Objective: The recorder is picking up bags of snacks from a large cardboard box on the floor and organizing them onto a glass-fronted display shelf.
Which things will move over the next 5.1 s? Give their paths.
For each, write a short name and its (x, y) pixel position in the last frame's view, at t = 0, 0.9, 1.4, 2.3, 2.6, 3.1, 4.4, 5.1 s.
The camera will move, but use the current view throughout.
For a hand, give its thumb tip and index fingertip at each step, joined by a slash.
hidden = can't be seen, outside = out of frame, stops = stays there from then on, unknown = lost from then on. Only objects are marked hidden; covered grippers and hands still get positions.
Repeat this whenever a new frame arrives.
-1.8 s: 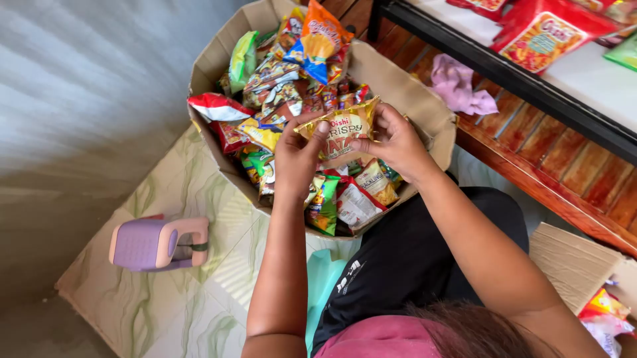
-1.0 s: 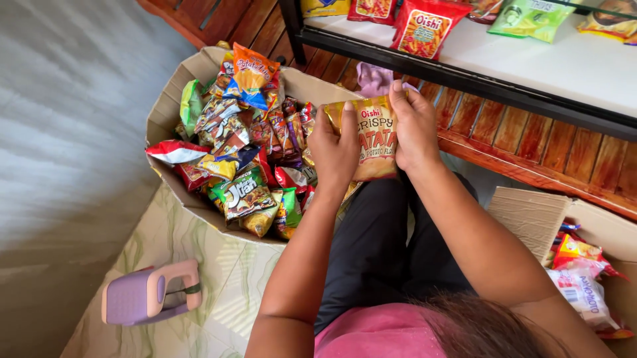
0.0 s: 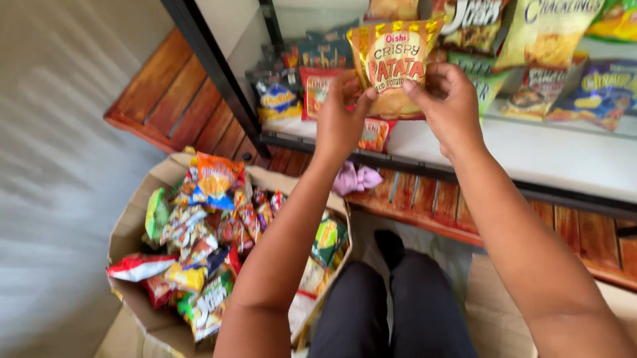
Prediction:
gold Oishi Crispy Patata bag: (394, 68) outside outside hidden hidden hidden hidden hidden
green Super Crunch corn chips bag: (247, 334) (247, 334) (247, 334) (247, 334) (247, 334) (244, 314) (281, 240) (339, 204)
left hand: (374, 91)/(353, 73) (372, 3)/outside (375, 9)/outside (349, 84)/(330, 60) (265, 191)/(262, 175) (235, 298)/(224, 285) (275, 222)/(277, 221) (327, 173)/(329, 174)
right hand: (406, 84)/(420, 71) (392, 24)/outside (393, 27)/outside (370, 87)/(380, 56) (292, 182)/(289, 163) (253, 300)/(255, 283) (296, 231)/(304, 228) (354, 201)/(354, 185)

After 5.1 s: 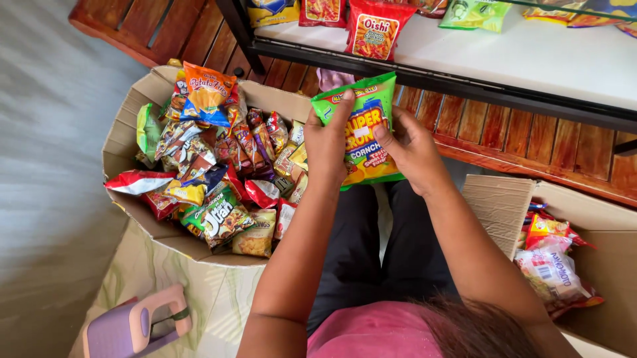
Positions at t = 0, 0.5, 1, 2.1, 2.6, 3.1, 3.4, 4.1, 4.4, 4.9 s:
green Super Crunch corn chips bag: (363, 131) (452, 80) outside outside outside outside stops
green Mang Juan chicharron bag: (219, 216) (219, 216) (219, 216) (219, 216) (219, 216) (219, 216) (219, 216) (217, 210) (231, 200) (256, 153)
left hand: (347, 94)/(346, 95) (419, 112)/(405, 83) outside outside outside outside (450, 45)/outside (215, 218)/(185, 219) (220, 208)/(191, 216) (247, 162)/(232, 151)
right hand: (376, 128)/(375, 108) (467, 83)/(469, 64) outside outside outside outside (486, 20)/outside (252, 213)/(249, 194) (248, 210)/(246, 189) (283, 160)/(279, 135)

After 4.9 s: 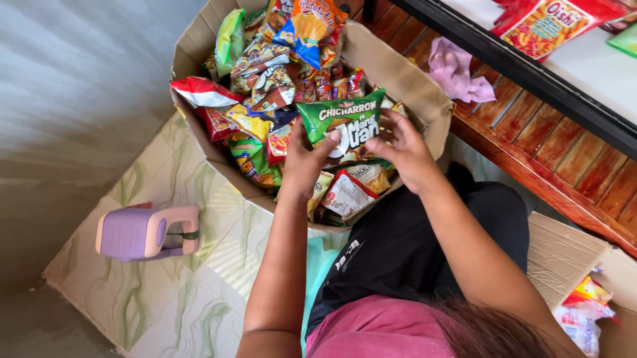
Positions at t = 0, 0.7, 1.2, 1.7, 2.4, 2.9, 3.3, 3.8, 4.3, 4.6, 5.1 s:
green Mang Juan chicharron bag: (343, 124) (403, 143) (415, 145) (430, 144) (632, 89) outside outside outside outside outside hidden
left hand: (336, 132)/(319, 113) (389, 124)/(382, 118) (401, 126)/(396, 110) (406, 117)/(403, 109) (560, 102)/(552, 54) outside outside outside outside outside (449, 38)/(434, 28)
right hand: (370, 143)/(373, 113) (422, 130)/(424, 107) (430, 131)/(442, 124) (450, 110)/(453, 95) outside outside outside outside outside outside (509, 54)/(521, 31)

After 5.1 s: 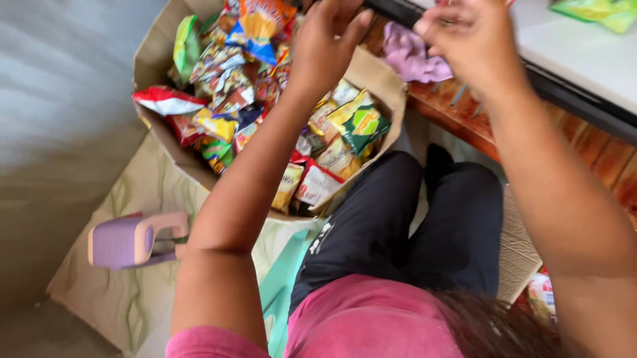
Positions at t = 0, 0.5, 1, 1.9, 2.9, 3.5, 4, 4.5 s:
red Oishi prawn crackers bag: (302, 149) (297, 137) (293, 104) (318, 103) (296, 80) (316, 89) (324, 104) (332, 90)
left hand: (365, 16)/(354, 8) (297, 124)/(275, 117) (283, 110)/(275, 109) (292, 98)/(293, 96) (289, 83)/(293, 72) (301, 94)/(302, 79) (297, 99)/(306, 95) (328, 88)/(324, 75)
right hand: (426, 26)/(436, 2) (309, 141)/(309, 127) (316, 115)/(330, 100) (358, 92)/(356, 92) (352, 98)/(367, 79) (374, 103)/(373, 103) (382, 76)/(373, 76) (354, 109)/(359, 66)

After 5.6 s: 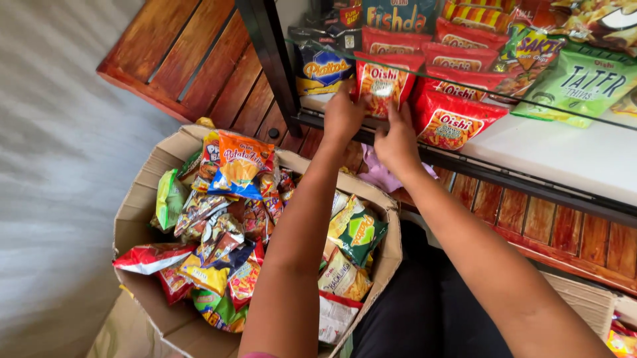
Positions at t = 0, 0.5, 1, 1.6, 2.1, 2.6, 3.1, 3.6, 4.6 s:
red Oishi prawn crackers bag: (336, 316) (336, 316) (336, 316) (336, 316) (314, 309) (296, 289) (303, 305) (318, 291) (340, 264)
left hand: (367, 94)/(353, 83) (377, 97)/(357, 77) (371, 109)/(355, 91) (275, 269)/(263, 258) (292, 304)/(282, 285) (292, 291)/(281, 271) (282, 284)/(266, 258) (309, 269)/(296, 268) (327, 276)/(316, 253)
right hand: (381, 128)/(393, 97) (382, 122)/(387, 96) (388, 132)/(395, 102) (291, 273)/(283, 267) (295, 304)/(296, 293) (298, 280)/(298, 265) (304, 302)/(316, 277) (320, 296)/(337, 282) (350, 247)/(351, 233)

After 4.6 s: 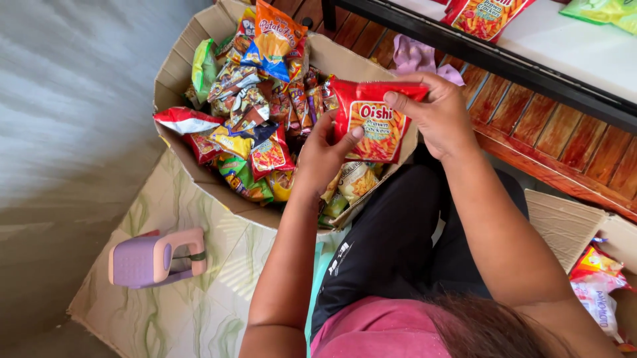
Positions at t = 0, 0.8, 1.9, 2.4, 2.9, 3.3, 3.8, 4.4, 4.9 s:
red Oishi prawn crackers bag: (374, 119) outside outside outside outside stops
pale yellow Oishi Cracklings bag: (263, 195) (263, 195) (263, 195) (300, 167) (290, 159) (281, 132) (477, 100) hidden hidden
left hand: (360, 130)/(351, 113) outside outside (309, 153)/(295, 143) (297, 164)/(275, 150) (324, 129)/(314, 120) (383, 92)/(377, 84) outside outside
right hand: (387, 102)/(390, 89) outside outside (323, 150)/(322, 142) (317, 162)/(318, 146) (334, 122)/(335, 108) (409, 98)/(408, 76) outside outside

